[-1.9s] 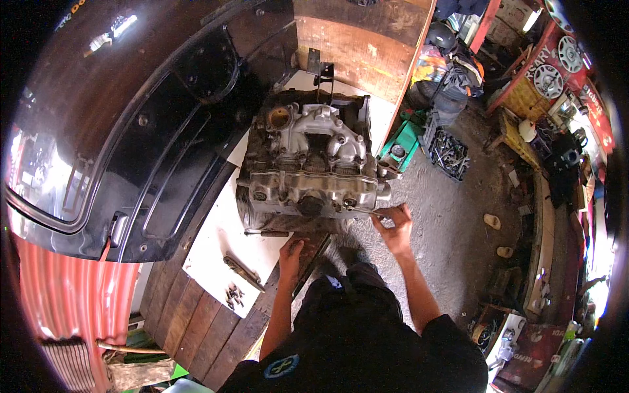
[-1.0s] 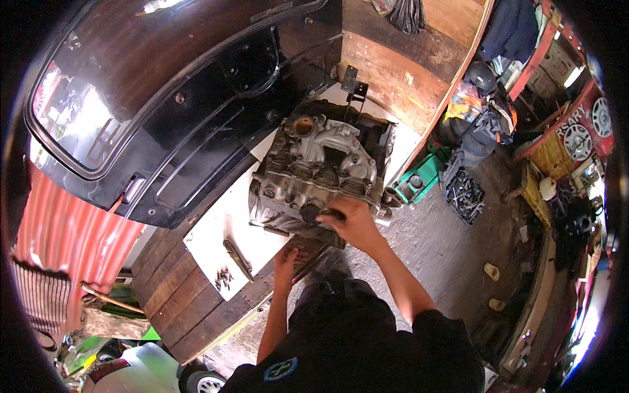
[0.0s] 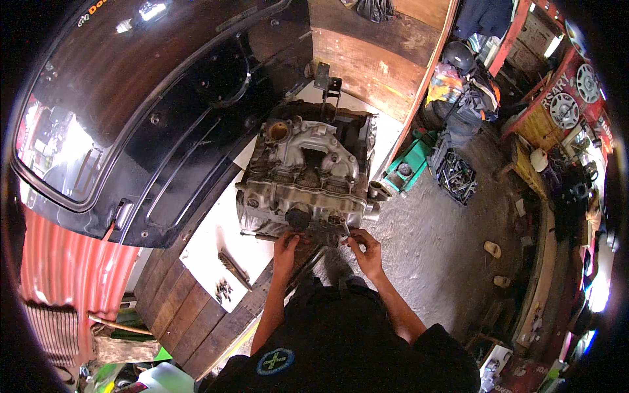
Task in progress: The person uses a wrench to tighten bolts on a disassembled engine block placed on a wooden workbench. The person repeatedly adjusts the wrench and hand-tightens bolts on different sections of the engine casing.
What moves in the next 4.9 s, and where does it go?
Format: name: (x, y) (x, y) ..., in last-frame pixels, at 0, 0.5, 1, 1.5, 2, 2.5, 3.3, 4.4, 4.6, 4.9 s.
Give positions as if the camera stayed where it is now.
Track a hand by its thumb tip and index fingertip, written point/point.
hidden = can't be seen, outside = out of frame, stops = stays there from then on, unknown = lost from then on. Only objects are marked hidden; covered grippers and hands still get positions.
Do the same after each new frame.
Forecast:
silver combination wrench: (348, 233) (341, 238) (337, 235) (352, 223) (312, 217) (350, 220) (347, 238) (329, 207) (308, 212) (331, 219)
left hand: (298, 235)/(302, 234) (298, 233)/(302, 232) (292, 234)/(296, 233) (287, 237)/(292, 236) (274, 247)/(280, 244) (289, 241)/(293, 240) (291, 243)/(296, 243) (281, 246)/(286, 243) stops
right hand: (349, 240)/(349, 234) (343, 244)/(344, 238) (338, 241)/(341, 237) (355, 226)/(358, 217) (304, 221)/(308, 212) (358, 229)/(365, 231) (350, 246)/(358, 249) (322, 213)/(326, 202) (303, 217)/(305, 208) (327, 219)/(332, 213)

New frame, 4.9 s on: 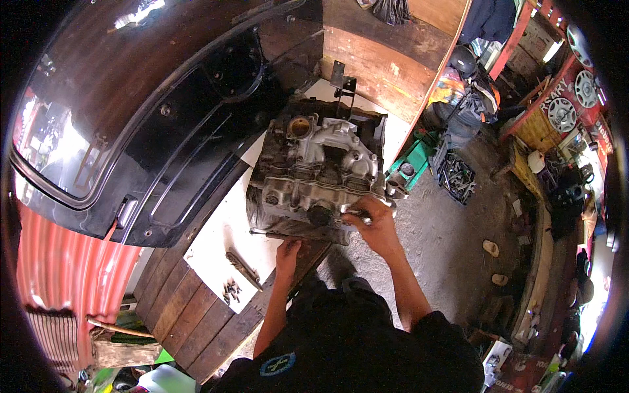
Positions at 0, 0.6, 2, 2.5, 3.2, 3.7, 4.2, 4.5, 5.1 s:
silver combination wrench: (354, 216) (364, 237) (324, 214) (371, 222) (367, 234) (369, 231) (324, 212) (325, 216) (379, 234)
left hand: (299, 241)/(303, 238) (308, 240)/(311, 239) (295, 242)/(300, 241) (303, 242)/(307, 240) (309, 242)/(312, 241) (305, 244)/(309, 243) (302, 247)/(307, 246) (300, 245)/(304, 244) (336, 242)/(331, 234)
right hand: (350, 216)/(354, 210) (372, 249)/(379, 250) (321, 220)/(321, 211) (373, 216)/(378, 210) (376, 246)/(384, 244) (377, 240)/(381, 241) (324, 216)/(326, 209) (323, 222)/(321, 214) (392, 218)/(393, 217)

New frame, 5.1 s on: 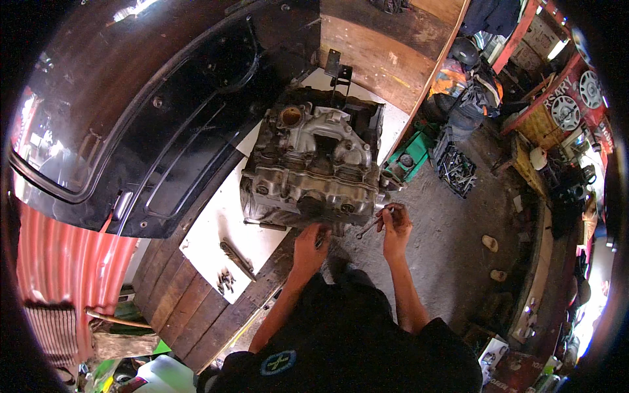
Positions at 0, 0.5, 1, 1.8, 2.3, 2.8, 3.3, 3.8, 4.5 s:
silver combination wrench: (371, 226) (376, 218) (356, 205) (362, 214) (362, 227) (355, 229) (359, 224) (331, 215) (324, 225)
left hand: (327, 233)/(323, 226) (345, 224)/(343, 212) (346, 222)/(338, 214) (346, 227)/(331, 216) (340, 223)/(338, 220) (342, 218)/(339, 217) (336, 225)/(335, 223) (334, 224)/(334, 222) (338, 228)/(338, 225)
right hand: (385, 210)/(386, 209) (387, 199)/(387, 199) (362, 182)/(363, 180) (383, 202)/(383, 201) (375, 233)/(375, 225) (363, 236)/(364, 226) (371, 226)/(368, 220) (312, 212)/(311, 206) (306, 219)/(304, 214)

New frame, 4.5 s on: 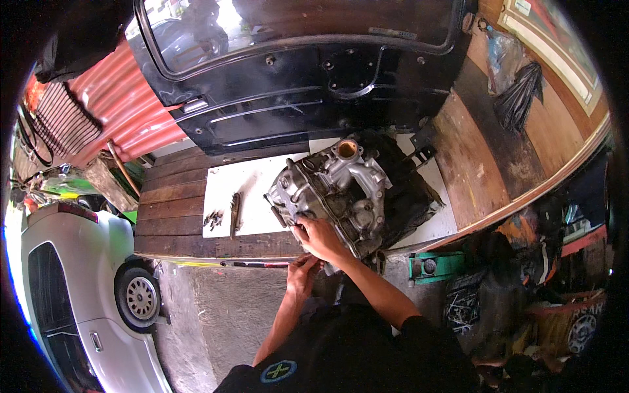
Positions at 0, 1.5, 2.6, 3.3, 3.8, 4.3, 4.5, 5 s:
silver combination wrench: (306, 246) (328, 272) (311, 241) (326, 271) (317, 242) (311, 245) (309, 244) (327, 258)
right hand: (294, 228)/(299, 225) (335, 288)/(330, 279) (296, 228)/(302, 227) (332, 285)/(328, 276) (308, 232)/(311, 226) (297, 235)/(304, 229) (298, 238)/(303, 233) (334, 266)/(330, 259)

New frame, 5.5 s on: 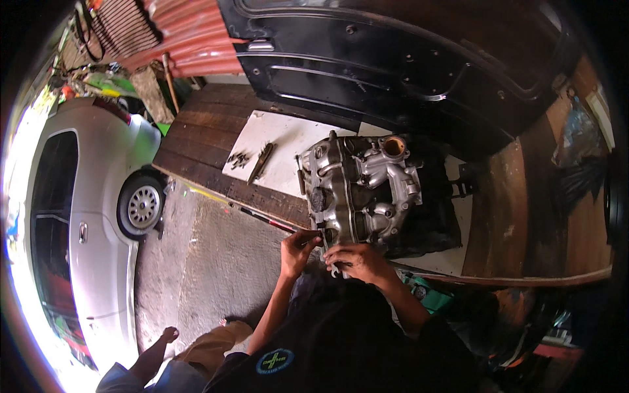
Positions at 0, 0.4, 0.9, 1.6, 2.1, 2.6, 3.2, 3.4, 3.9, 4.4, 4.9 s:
silver combination wrench: (329, 259) (328, 256) (332, 254) (317, 217) (327, 231) (325, 258) (324, 260) (325, 260) (322, 253) (330, 251) (325, 211)
left hand: (319, 240)/(319, 235) (320, 237)/(320, 233) (320, 237)/(322, 234) (321, 240)/(327, 237) (303, 232)/(311, 230) (306, 238)/(312, 235) (316, 243)/(320, 240) (314, 243)/(318, 241) (308, 236)/(312, 234) (303, 237)/(307, 236) (288, 235)/(293, 234)
right hand: (338, 266)/(330, 261) (334, 273)/(326, 265) (332, 259)/(328, 250) (317, 207)/(322, 200) (335, 227)/(341, 227) (329, 263)/(336, 262) (321, 266)/(330, 263) (320, 265)/(329, 263) (319, 258)/(328, 258) (328, 252)/(334, 252) (323, 212)/(327, 196)

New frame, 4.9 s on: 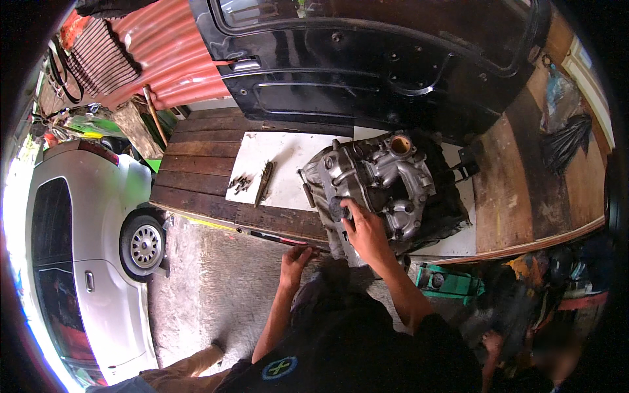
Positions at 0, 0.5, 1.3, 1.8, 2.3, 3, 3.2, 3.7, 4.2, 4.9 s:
silver combination wrench: (347, 218) (359, 222) (349, 229) (347, 254) (335, 227) (359, 251) (360, 253) (365, 257) (365, 261) (346, 221)
left hand: (310, 249)/(313, 247) (316, 244)/(320, 241) (345, 247)/(339, 242) (340, 252)/(341, 249) (332, 246)/(332, 239) (327, 239)/(329, 237) (324, 237)/(328, 235) (320, 236)/(324, 235) stops
right hand: (345, 219)/(346, 203) (356, 213)/(359, 201) (348, 223)/(346, 212) (347, 261)/(344, 253) (328, 220)/(337, 214) (367, 251)/(357, 250) (368, 253)/(356, 252) (363, 261)/(357, 256) (360, 269)/(357, 260) (339, 215)/(347, 213)

